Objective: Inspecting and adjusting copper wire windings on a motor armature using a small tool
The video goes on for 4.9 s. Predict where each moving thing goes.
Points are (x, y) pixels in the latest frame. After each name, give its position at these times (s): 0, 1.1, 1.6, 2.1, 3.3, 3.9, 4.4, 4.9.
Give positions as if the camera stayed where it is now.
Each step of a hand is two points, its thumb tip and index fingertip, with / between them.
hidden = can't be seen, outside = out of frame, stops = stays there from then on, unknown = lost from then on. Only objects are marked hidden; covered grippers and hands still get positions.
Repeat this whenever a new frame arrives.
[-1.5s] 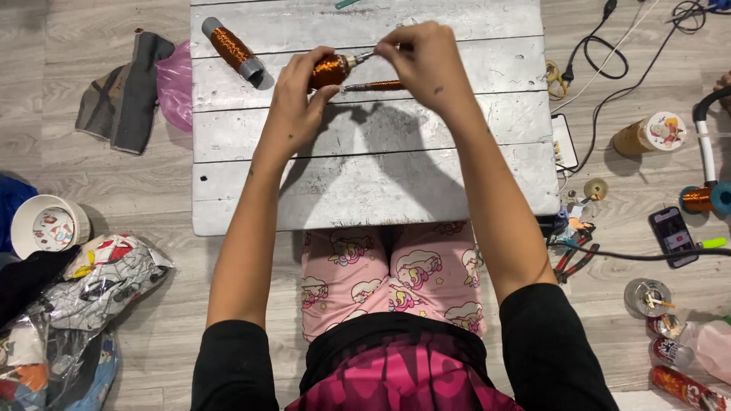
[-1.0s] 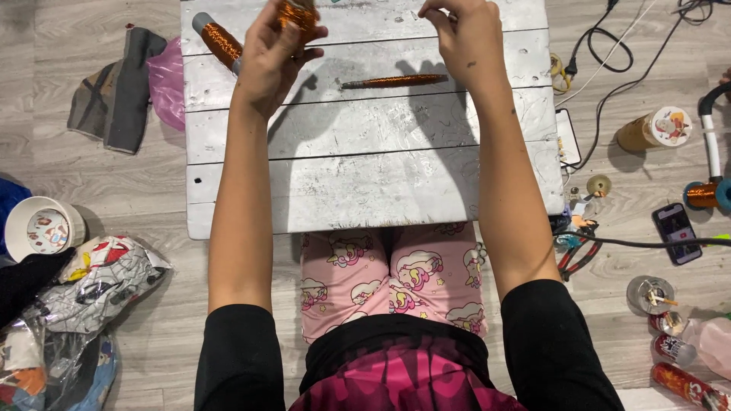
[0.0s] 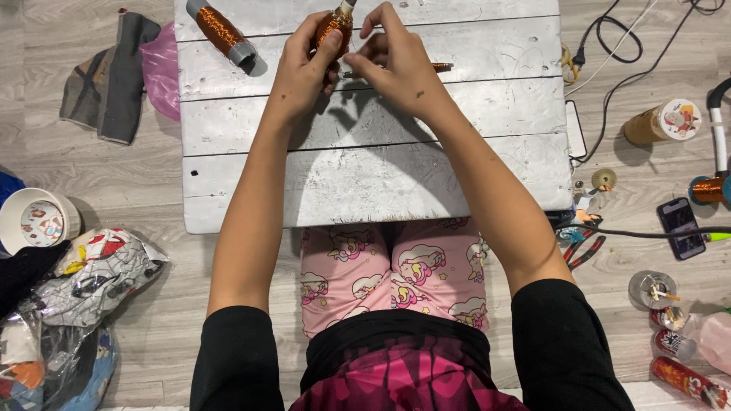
copper-wound motor armature: (332, 31) (298, 29) (283, 20) (304, 17) (273, 21) (327, 20) (332, 19) (322, 18)
left hand: (338, 36)/(343, 15) (279, 14)/(307, 16) (268, 15)/outside (288, 18)/outside (266, 11)/outside (314, 22)/(314, 10) (315, 22)/(318, 5) (318, 16)/(309, 4)
right hand: (350, 59)/(366, 36) (394, 25)/(413, 20) (383, 78)/(390, 71) (416, 57)/outside unknown

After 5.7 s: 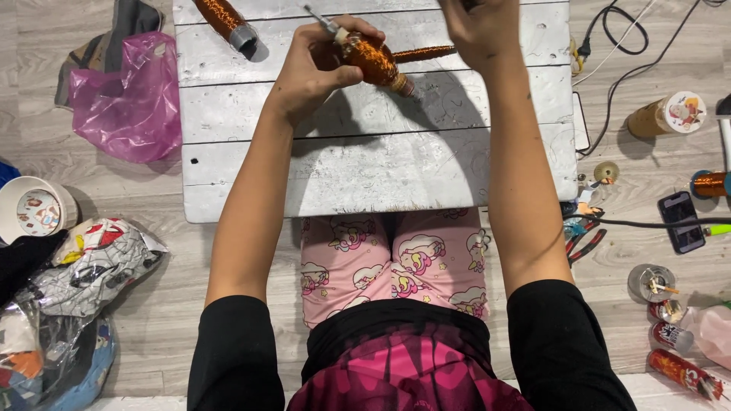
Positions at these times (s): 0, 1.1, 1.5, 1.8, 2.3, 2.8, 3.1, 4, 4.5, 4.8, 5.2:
copper-wound motor armature: (369, 58) (370, 44) (340, 28) (340, 9) (364, 64) (339, 7) (362, 44) (359, 53) (331, 4) (352, 33) (333, 16)
left hand: (371, 77)/(372, 36) (368, 51)/(359, 8) (357, 35)/(342, 11) (344, 20)/(330, 12) (356, 85)/(359, 42) (333, 21)/(322, 13) (358, 64)/(356, 26) (353, 75)/(353, 33) (325, 25)/(302, 10) (353, 56)/(346, 20) (328, 44)/outside
right hand: outside/(468, 24) (387, 39)/(381, 37) (364, 59)/(357, 57) (351, 70)/(344, 69) (380, 15)/(376, 18) (344, 73)/(340, 75) (391, 17)/(382, 18) (384, 25)/(376, 29) (345, 73)/(343, 78) (380, 36)/(371, 38) (354, 62)/(346, 65)

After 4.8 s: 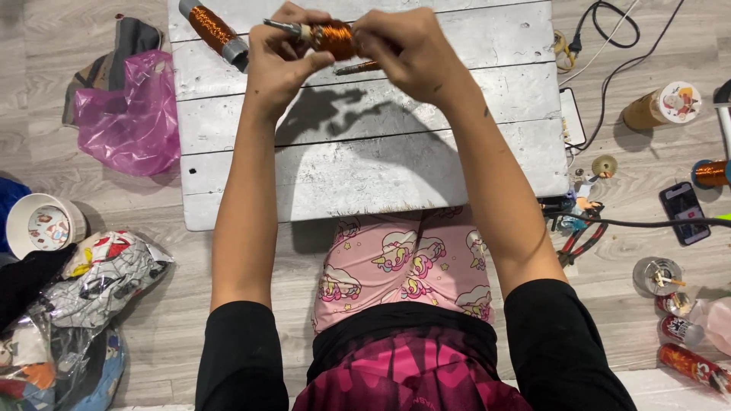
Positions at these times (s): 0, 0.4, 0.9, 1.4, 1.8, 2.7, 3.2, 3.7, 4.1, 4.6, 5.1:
copper-wound motor armature: (335, 39) (314, 23) (345, 58) (316, 14) (345, 60) (344, 39) (308, 42) (337, 39) (325, 57) outside (334, 25)
left hand: (337, 61)/(329, 27) (310, 51)/(302, 7) (343, 78)/(339, 39) (319, 40)/outside (343, 81)/(340, 43) (347, 57)/(338, 20) (295, 69)/(295, 20) (338, 60)/(335, 22) (306, 71)/(317, 31) (257, 19)/outside (342, 42)/(331, 3)
right hand: (361, 40)/(352, 43) (339, 67)/(332, 71) (364, 40)/(358, 41) (333, 75)/(329, 82) (370, 29)/(362, 35) (367, 53)/(365, 63) (353, 55)/(344, 56) (359, 52)/(353, 55) (364, 43)/(361, 48) (346, 84)/(344, 84) (360, 63)/(359, 72)

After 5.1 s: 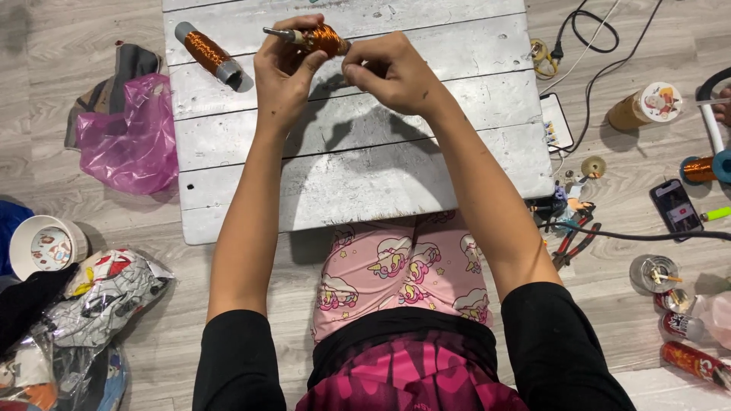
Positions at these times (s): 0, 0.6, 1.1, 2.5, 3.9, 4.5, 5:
copper-wound motor armature: (321, 41) (343, 85) (322, 62) (367, 48) (377, 21) (377, 45) (369, 53)
left hand: (330, 56)/(317, 21) (338, 95)/(343, 60) (305, 77)/(306, 37) (351, 65)/(352, 30) (347, 50)/(350, 50) (349, 37)/(352, 29) (331, 26)/(337, 23)
right hand: (347, 76)/(347, 84) (366, 34)/(362, 36) (347, 56)/(339, 54) (350, 83)/(346, 33) (372, 47)/(357, 19) (394, 42)/(349, 13) (380, 40)/(343, 28)

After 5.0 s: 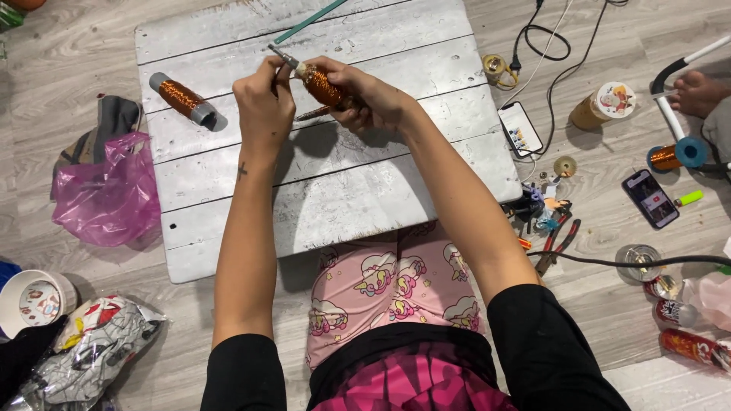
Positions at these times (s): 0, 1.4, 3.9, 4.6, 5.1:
copper-wound motor armature: (323, 87) (321, 79) (321, 98) (347, 41) (327, 44)
left hand: (286, 67)/(291, 64) (280, 75)/(290, 80) (248, 17)/(244, 20) (283, 94)/(289, 96) (326, 65)/(321, 48)
right hand: (330, 75)/(297, 68) (327, 95)/(325, 62) (312, 120)/(300, 88) (338, 53)/(326, 27) (303, 55)/(314, 25)

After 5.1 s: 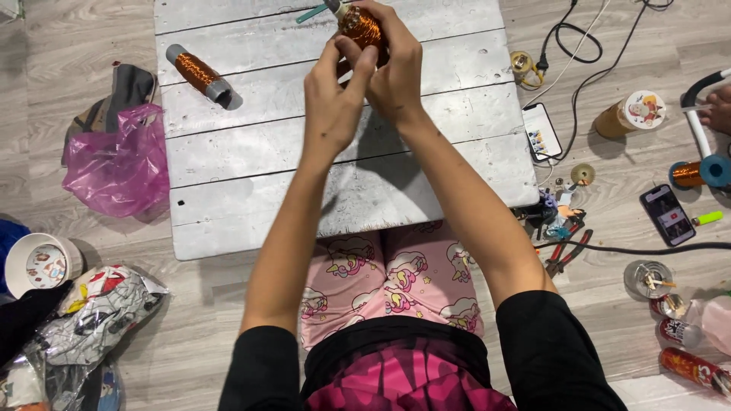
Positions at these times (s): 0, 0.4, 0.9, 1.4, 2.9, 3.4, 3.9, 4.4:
copper-wound motor armature: (362, 30) (355, 23) (323, 23) (280, 27) (314, 12) (307, 30) (335, 86) (305, 60)
left hand: (359, 52)/(355, 33) (352, 35)/(350, 23) (330, 40)/(333, 16) (275, 27)/(292, 15) (310, 25)/(318, 12) (320, 43)/(306, 11) (341, 108)/(339, 68) (302, 87)/(307, 32)
right hand: (336, 40)/(351, 8) (338, 48)/outside (353, 47)/(335, 16) (343, 56)/(329, 56) (341, 51)/(332, 48) (331, 74)/(322, 74) (360, 44)/(354, 47) (334, 82)/(333, 88)

